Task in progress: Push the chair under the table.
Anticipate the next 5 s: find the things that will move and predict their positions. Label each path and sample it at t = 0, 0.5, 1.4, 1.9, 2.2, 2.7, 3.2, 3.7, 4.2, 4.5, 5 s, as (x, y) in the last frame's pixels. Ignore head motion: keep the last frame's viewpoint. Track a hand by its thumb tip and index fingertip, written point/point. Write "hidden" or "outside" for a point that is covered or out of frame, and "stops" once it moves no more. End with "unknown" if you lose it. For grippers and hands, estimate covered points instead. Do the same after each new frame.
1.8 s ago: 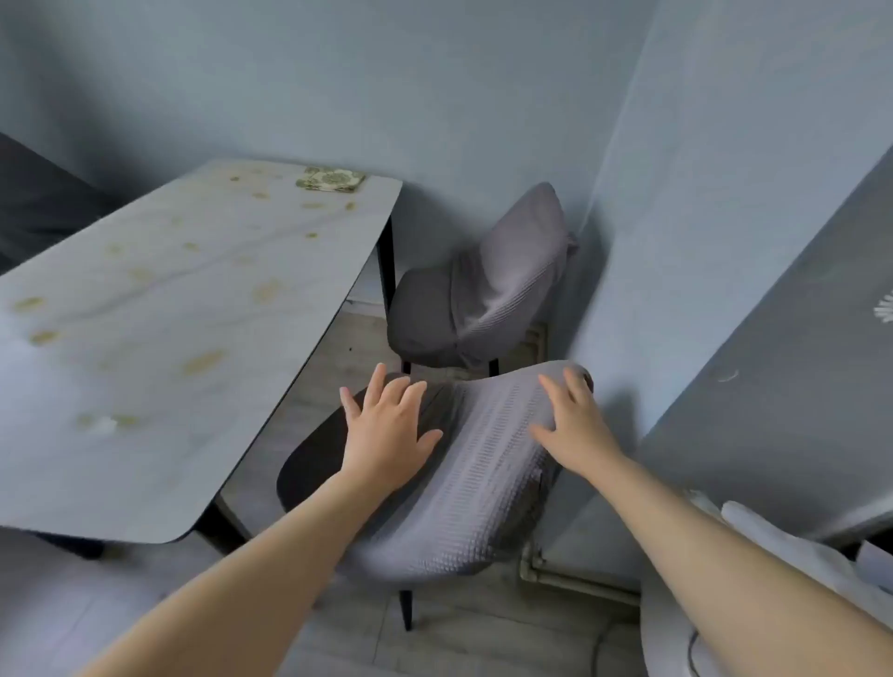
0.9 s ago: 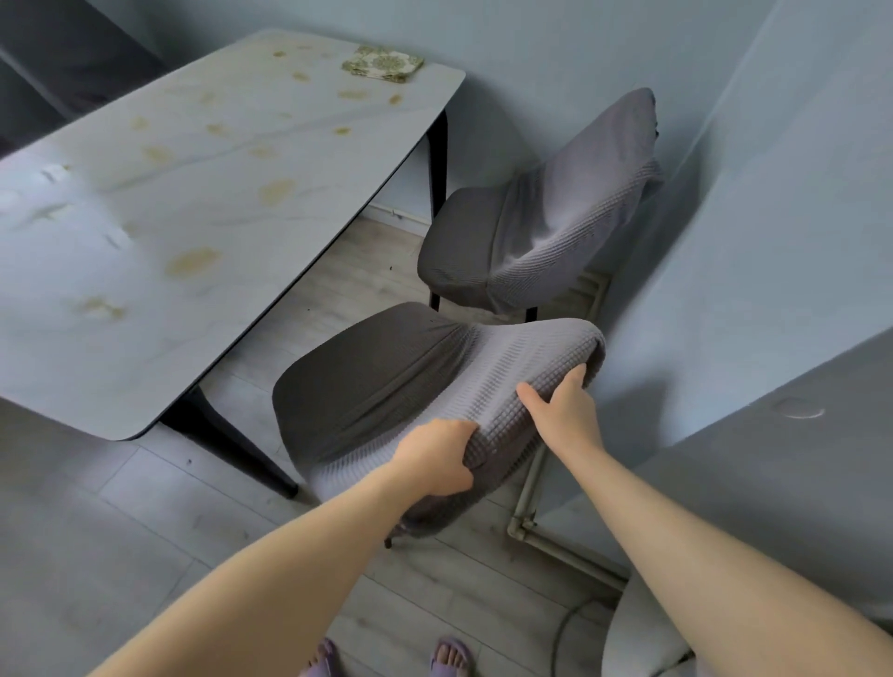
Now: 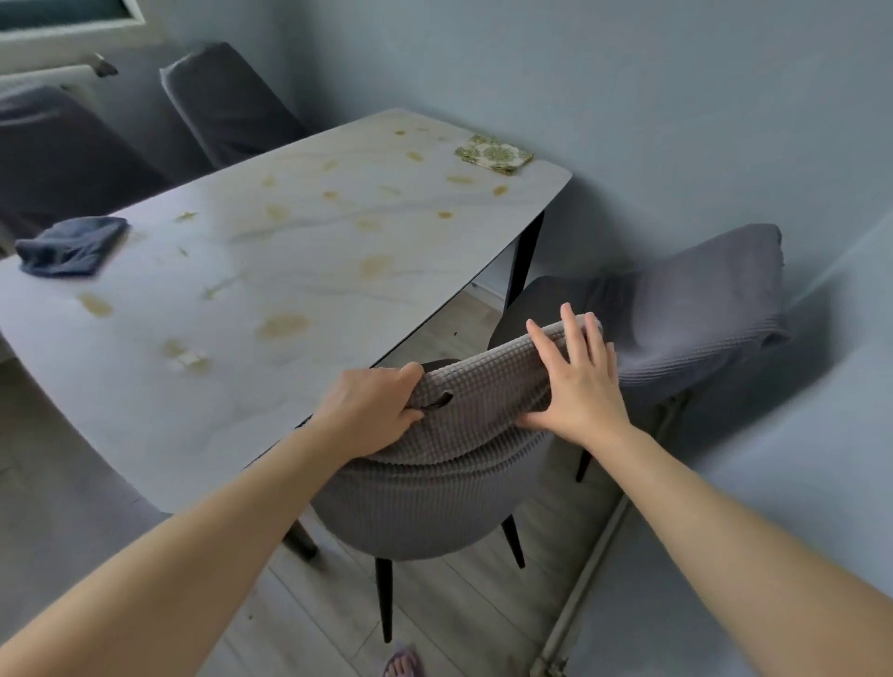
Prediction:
grey covered chair: (440, 454) (436, 441) (428, 413) (409, 410) (388, 427) (381, 431) (417, 353) stops
grey covered chair: (663, 314) (663, 314) (663, 314) (663, 314) (663, 314) (663, 314) (663, 314) (663, 314) (663, 314) (678, 276) (668, 277)
left hand: (427, 402)/(414, 382) (393, 394)/(380, 346) (400, 433)/(402, 403) (356, 420)/(364, 397) (339, 447)/(348, 422) (376, 421)/(347, 399) (449, 293)/(435, 268) (568, 274)/(569, 244) (718, 292)/(707, 262) (788, 315)/(756, 278) (761, 324)/(729, 278)
right hand: (511, 413)/(534, 317) (505, 355)/(503, 315) (483, 317)/(469, 300) (459, 317)/(447, 306) (439, 333)/(427, 330) (448, 353)/(427, 335) (505, 287)/(491, 247) (673, 266)/(667, 242) (800, 280)/(791, 265) (787, 282)/(783, 273) (775, 285)/(767, 274)

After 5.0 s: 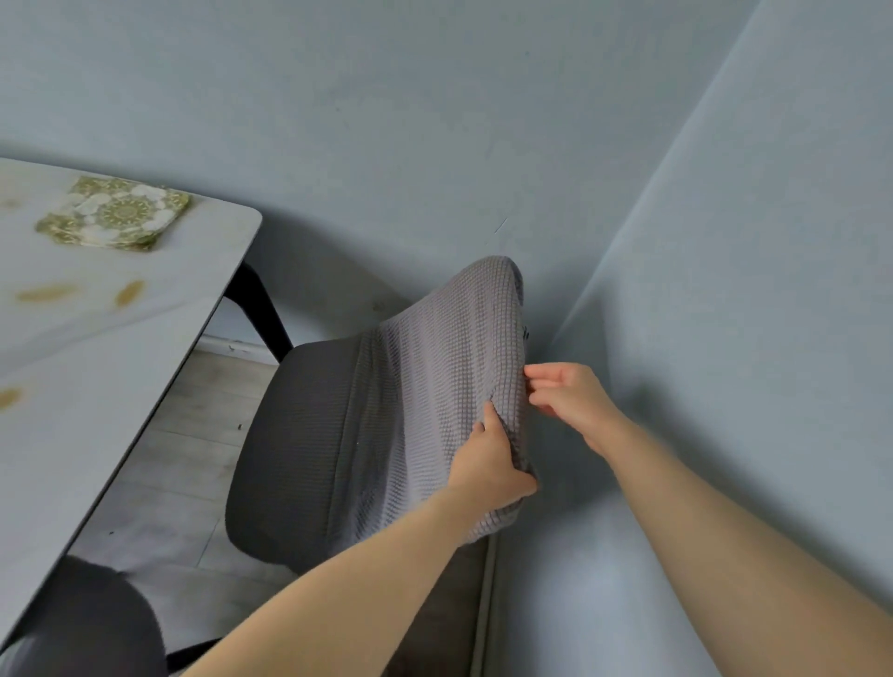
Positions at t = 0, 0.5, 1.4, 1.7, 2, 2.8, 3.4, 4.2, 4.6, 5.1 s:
grey covered chair: (398, 426) (280, 441) (244, 396) (269, 386) (267, 376) (225, 389) (229, 373) (215, 359) (215, 361) (193, 382)
left hand: (534, 480)/(481, 394) (277, 473)/(307, 420) (159, 431)/(179, 355) (188, 416)/(147, 393) (169, 410)/(146, 398) (157, 504)/(140, 470) (157, 474)/(155, 441) (169, 461)/(161, 429) (175, 433)/(145, 416) (73, 434)/(24, 424)
right hand: (536, 399)/(525, 371) (340, 387)/(338, 342) (267, 343)/(228, 301) (290, 325)/(200, 297) (298, 311)/(270, 279) (238, 290)/(220, 302) (236, 296)/(219, 308) (233, 296)/(216, 303) (237, 296)/(219, 305) (168, 388)/(123, 367)

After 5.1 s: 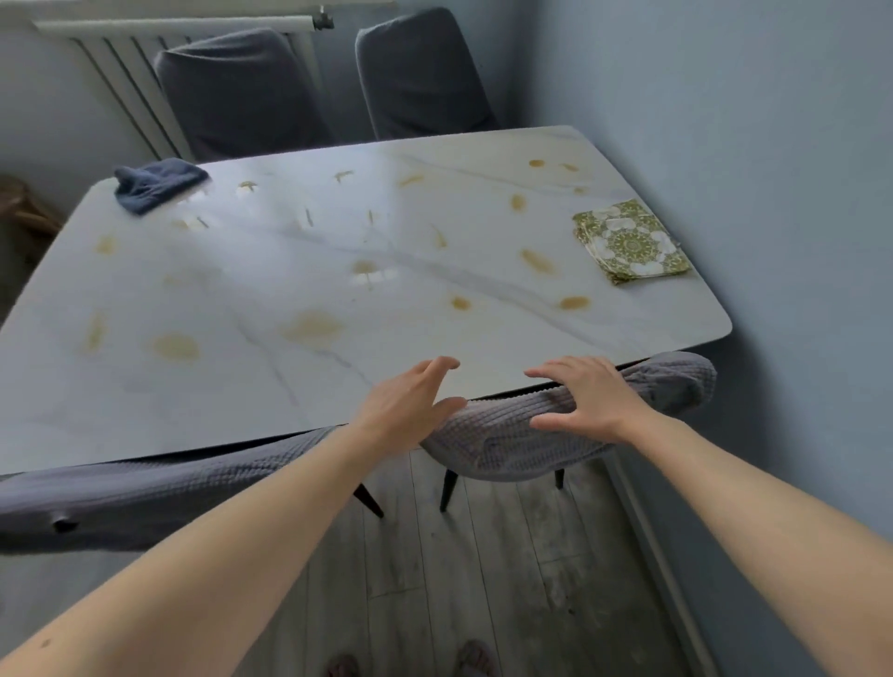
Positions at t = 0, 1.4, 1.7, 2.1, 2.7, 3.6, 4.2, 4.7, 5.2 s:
left hand: (466, 395)/(458, 358) outside outside outside outside (98, 11)/(94, 12) (212, 17)/(220, 19) (245, 39)/(254, 44) (246, 33)/(249, 38)
right hand: (529, 419)/(525, 372) outside outside outside outside (142, 54)/(149, 51) (218, 52)/(227, 52) (219, 58)/(232, 64) (199, 16)/(219, 37)

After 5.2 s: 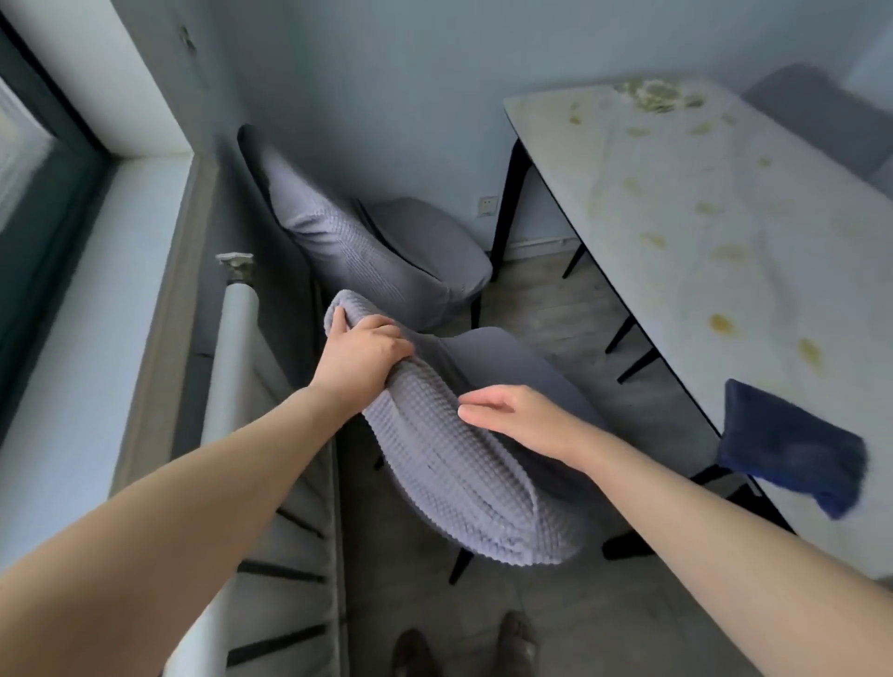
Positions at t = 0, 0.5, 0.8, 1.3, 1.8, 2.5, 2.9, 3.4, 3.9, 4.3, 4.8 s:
grey covered chair: (467, 447) (534, 385) (550, 365) (547, 341) (586, 347) (609, 353) (600, 366) (593, 381) (599, 381) (614, 384) (623, 376)
left hand: (393, 364)/(412, 356) (512, 283)/(529, 257) (495, 263)/(546, 203) (523, 249)/(543, 218) (561, 241)/(593, 220) (594, 255)/(612, 251) (573, 273)/(591, 270) (548, 306)/(570, 303) (553, 289)/(570, 294) (564, 289)/(585, 293) (566, 308)/(618, 297)
right hand: (455, 411)/(454, 396) (582, 355)/(610, 340) (617, 315)/(642, 307) (630, 314)/(662, 296) (639, 358)/(680, 331) (671, 365)/(689, 356) (682, 399)/(673, 381) (659, 425)/(652, 404) (624, 434)/(646, 393) (643, 426)/(667, 388) (657, 317)/(660, 355)

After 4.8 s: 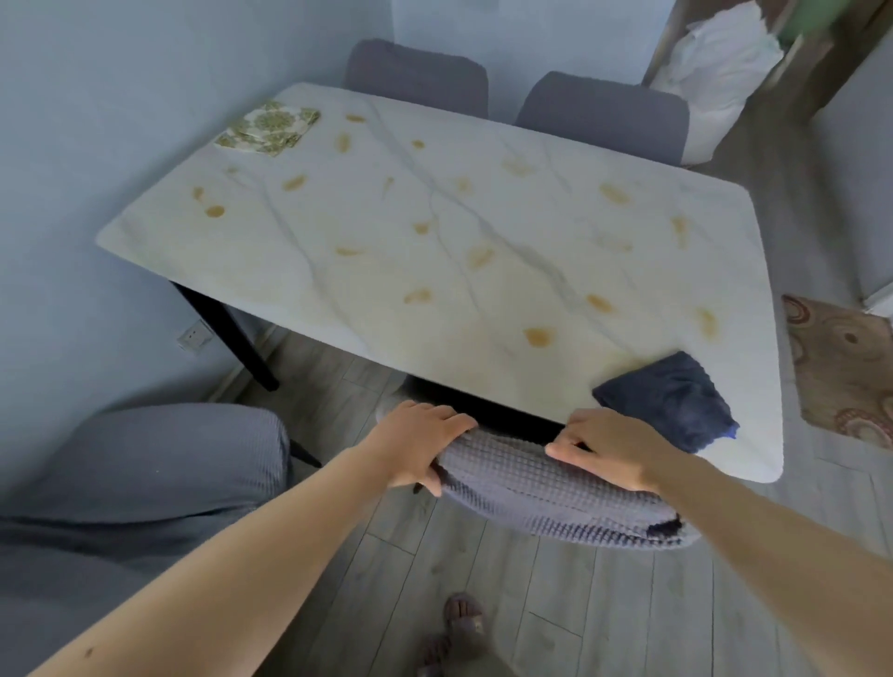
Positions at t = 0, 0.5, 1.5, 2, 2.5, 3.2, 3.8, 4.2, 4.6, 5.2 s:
grey covered chair: (537, 482) (501, 467) stops
grey covered chair: (126, 510) (126, 510) outside outside outside (89, 462) (136, 373) (109, 364) (147, 360) (173, 371)
left hand: (442, 490)/(471, 422) (302, 387)/(299, 360) outside outside outside (0, 425)/outside (88, 309)/(15, 305) (62, 317)/(8, 314) (110, 318)/(38, 325) (130, 334)/(77, 360)
right hand: (545, 445)/(564, 458) (393, 385)/(385, 385) outside outside outside (126, 441)/(127, 438) (161, 355)/(151, 349) (117, 358)/(96, 335) (190, 349)/(149, 321) (209, 383)/(177, 343)

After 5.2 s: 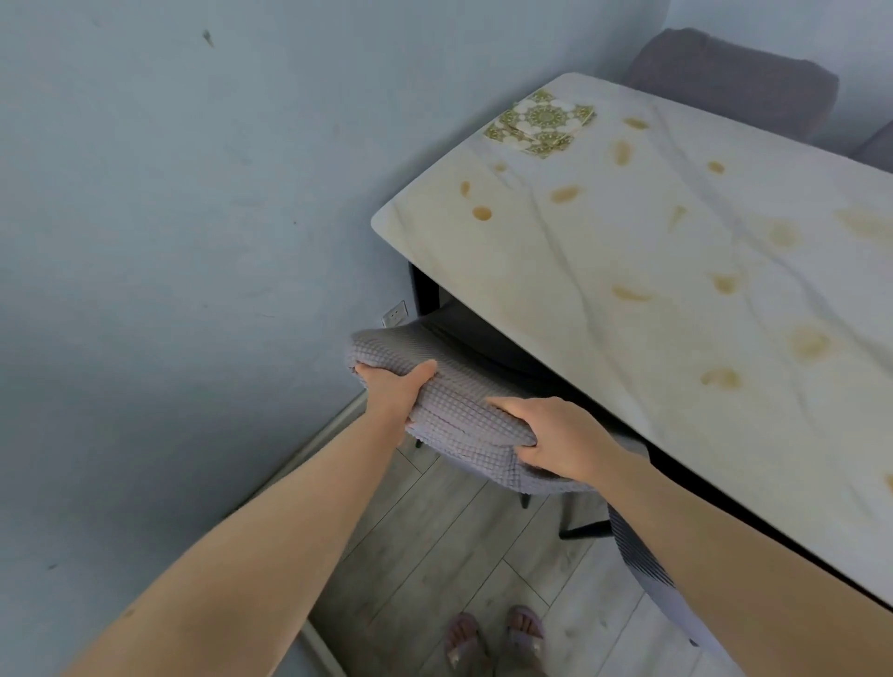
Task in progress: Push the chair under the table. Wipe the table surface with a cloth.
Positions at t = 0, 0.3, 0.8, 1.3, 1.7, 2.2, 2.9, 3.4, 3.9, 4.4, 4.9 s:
grey covered chair: (474, 415) (470, 410) (481, 410) (471, 374) (466, 379) (480, 384) (564, 420) stops
dark blue cloth: hidden hidden hidden hidden hidden outside outside outside outside outside (763, 402)
left hand: (436, 358)/(369, 362) (355, 371)/(338, 333) (393, 373)/(402, 367) (392, 329)/(405, 323) (394, 326)/(407, 320) (381, 341)/(441, 308) (817, 441)/(827, 440) outside outside outside (782, 375)/(818, 342)
right hand: (508, 440)/(483, 384) (525, 468)/(522, 379) (554, 449)/(520, 411) (548, 403)/(527, 356) (535, 409)/(523, 369) (539, 367)/(550, 341) outside outside outside outside outside

